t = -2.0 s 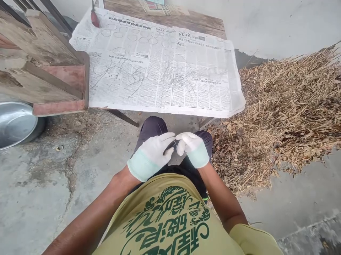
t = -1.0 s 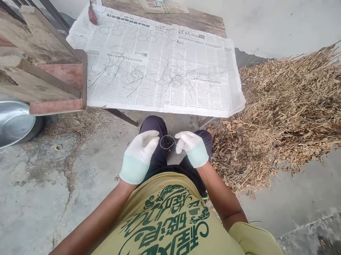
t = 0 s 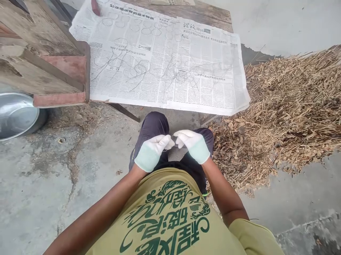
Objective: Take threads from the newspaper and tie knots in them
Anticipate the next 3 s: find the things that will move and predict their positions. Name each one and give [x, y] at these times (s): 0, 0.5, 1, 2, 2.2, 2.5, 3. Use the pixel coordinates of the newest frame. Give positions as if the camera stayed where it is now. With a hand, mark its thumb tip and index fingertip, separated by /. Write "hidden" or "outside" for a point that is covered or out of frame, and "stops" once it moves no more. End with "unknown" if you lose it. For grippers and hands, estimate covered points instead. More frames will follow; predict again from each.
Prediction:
left hand: [171, 135]/[173, 145] [172, 135]/[173, 144] [172, 136]/[173, 145] [170, 136]/[171, 144] [169, 137]/[171, 143] [171, 139]/[169, 145] [164, 130]/[169, 139]
right hand: [179, 135]/[174, 136] [178, 137]/[173, 140] [178, 141]/[177, 143] [172, 132]/[175, 141] [171, 135]/[175, 142] [170, 137]/[176, 143] [181, 129]/[180, 137]

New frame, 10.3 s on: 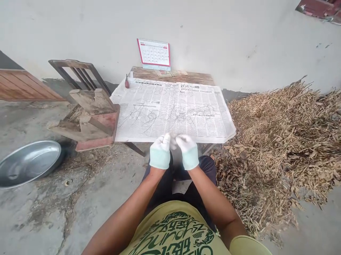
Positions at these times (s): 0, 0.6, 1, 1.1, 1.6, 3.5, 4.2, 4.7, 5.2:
thin gray wire-like thread: [173, 140] [177, 148] [175, 155] [176, 160] [171, 161] [174, 168] [176, 168] [176, 162] [177, 166]
left hand: [170, 133]/[175, 142] [174, 144]/[174, 148] [173, 151]/[173, 156] [176, 155]/[174, 162] [173, 154]/[171, 159] [176, 168]/[169, 175] [175, 166]/[172, 173] [173, 159]/[174, 159] [174, 162]/[174, 163]
right hand: [178, 137]/[177, 138] [180, 143]/[177, 148] [177, 147]/[173, 148] [177, 148]/[172, 147] [180, 147]/[175, 152] [183, 154]/[176, 162] [180, 155]/[178, 163] [181, 151]/[178, 157] [183, 155]/[178, 151]

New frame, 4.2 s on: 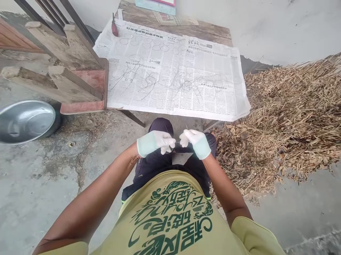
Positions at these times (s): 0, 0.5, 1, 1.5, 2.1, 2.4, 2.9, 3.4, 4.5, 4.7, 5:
thin gray wire-like thread: [178, 142] [179, 137] [179, 140] [178, 139] [181, 144] [180, 144] [180, 142] [179, 138] [179, 135] stops
left hand: [178, 140]/[173, 147] [175, 133]/[176, 133] [177, 136]/[176, 137] [173, 133]/[173, 135] [178, 141]/[178, 145] [178, 139]/[178, 143] [178, 139]/[178, 143] [171, 127]/[174, 126] [172, 127]/[175, 131] stops
right hand: [183, 130]/[180, 138] [185, 125]/[180, 131] [186, 130]/[181, 126] [186, 131]/[180, 133] [185, 137]/[178, 133] [184, 133]/[179, 130] [182, 139]/[177, 137] [186, 135]/[182, 130] [185, 134]/[181, 135] stops

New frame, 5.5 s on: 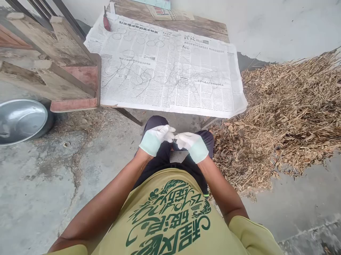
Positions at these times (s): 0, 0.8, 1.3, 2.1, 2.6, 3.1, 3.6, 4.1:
thin gray wire-like thread: [175, 135] [173, 135] [171, 130] [170, 126] [171, 133] [170, 132] [170, 131] hidden
left hand: [169, 125]/[175, 129] [174, 138]/[173, 140] [165, 131]/[163, 131] [174, 134]/[174, 133] [172, 141]/[174, 140] [173, 141]/[175, 134] [176, 137]/[177, 138] [165, 131]/[165, 135]
right hand: [178, 136]/[176, 137] [180, 134]/[177, 136] [183, 132]/[179, 133] [182, 135]/[177, 129] [182, 141]/[176, 136] [183, 138]/[178, 134] [183, 138]/[177, 136] [215, 89]/[209, 89]

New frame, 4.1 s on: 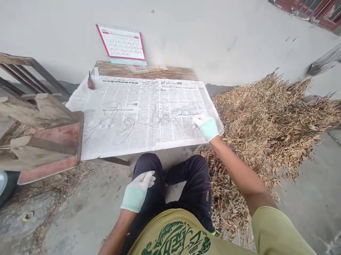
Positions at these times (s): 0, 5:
right hand: [193, 122]/[188, 123] [210, 83]/[208, 85]

